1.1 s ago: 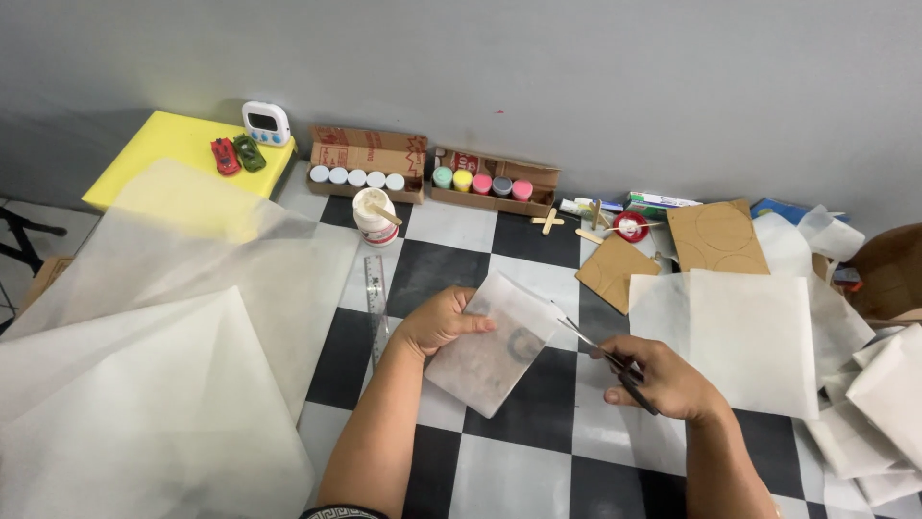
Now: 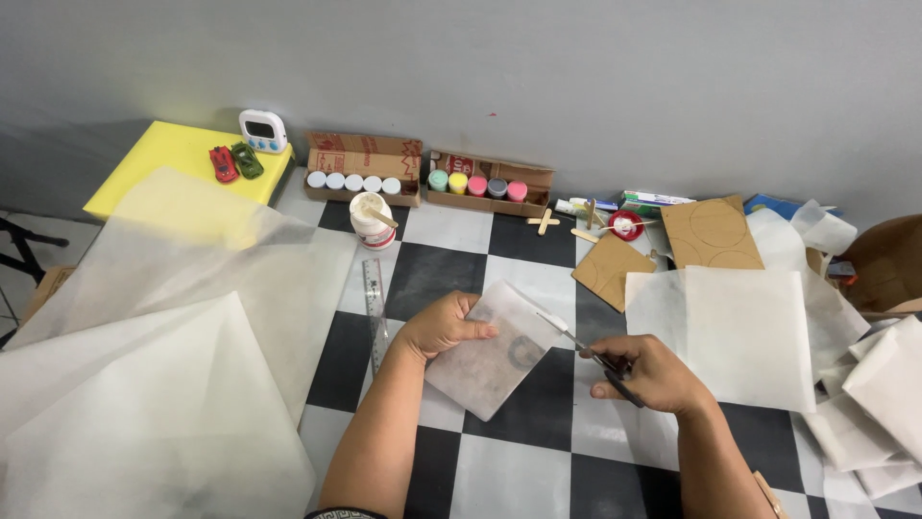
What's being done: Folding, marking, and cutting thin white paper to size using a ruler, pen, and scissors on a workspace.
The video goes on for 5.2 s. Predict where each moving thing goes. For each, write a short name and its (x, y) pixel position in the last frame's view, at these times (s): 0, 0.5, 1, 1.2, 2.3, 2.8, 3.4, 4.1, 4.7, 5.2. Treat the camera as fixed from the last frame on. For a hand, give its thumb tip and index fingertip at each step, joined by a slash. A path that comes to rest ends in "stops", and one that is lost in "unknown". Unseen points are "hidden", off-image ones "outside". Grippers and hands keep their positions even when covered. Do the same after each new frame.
small folded white paper: (493, 350) (494, 350) (506, 365) (506, 364) (512, 369) (521, 389) (523, 388) (500, 285) (573, 286) (538, 282)
black-handled scissors: (596, 359) (595, 357) (591, 359) (587, 355) (605, 358) (588, 361) (593, 347) (616, 305) (633, 308) (633, 308)
left hand: (502, 333)/(503, 324) (503, 332)/(503, 324) (517, 345)/(516, 336) (516, 342)/(515, 332) (525, 349)/(524, 340) (542, 375)/(541, 365) (544, 368)/(542, 359) (482, 266)/(479, 260) (531, 305)/(530, 281) (531, 312)/(533, 303)
right hand: (588, 395)/(586, 357) (590, 389)/(587, 357) (583, 393)/(583, 359) (580, 387)/(581, 362) (593, 397)/(593, 359) (567, 399)/(565, 369) (574, 371)/(580, 346) (632, 307)/(640, 301) (606, 321)/(603, 321) (590, 315)/(581, 310)

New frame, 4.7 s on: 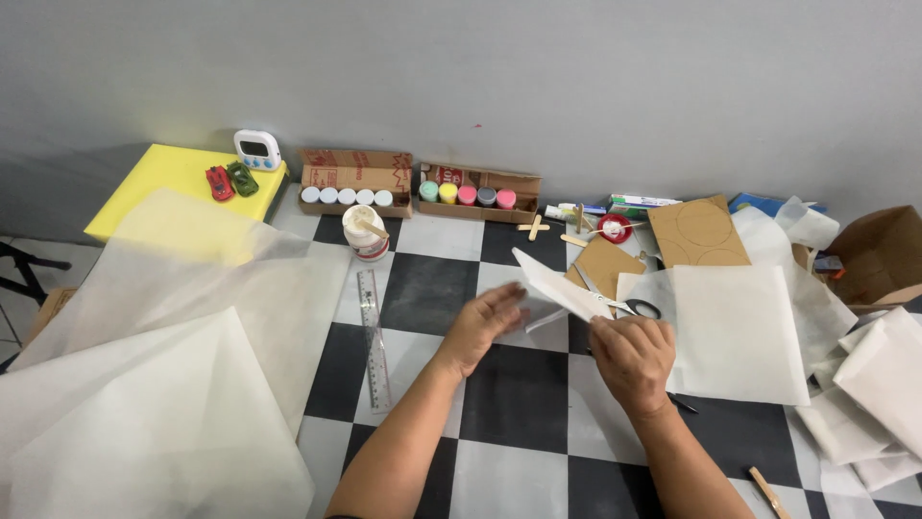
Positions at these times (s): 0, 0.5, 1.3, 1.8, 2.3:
small folded white paper: (562, 288) (529, 286) (523, 286) (527, 310) (494, 354)
left hand: (521, 309)/(520, 285) (522, 316)/(525, 307) (504, 302)/(508, 283) (495, 301)/(494, 272) (482, 314)/(497, 288)
right hand: (595, 322)/(592, 322) (580, 317)/(571, 312) (644, 299)/(645, 277) (562, 338)/(566, 315) (535, 364)/(528, 354)

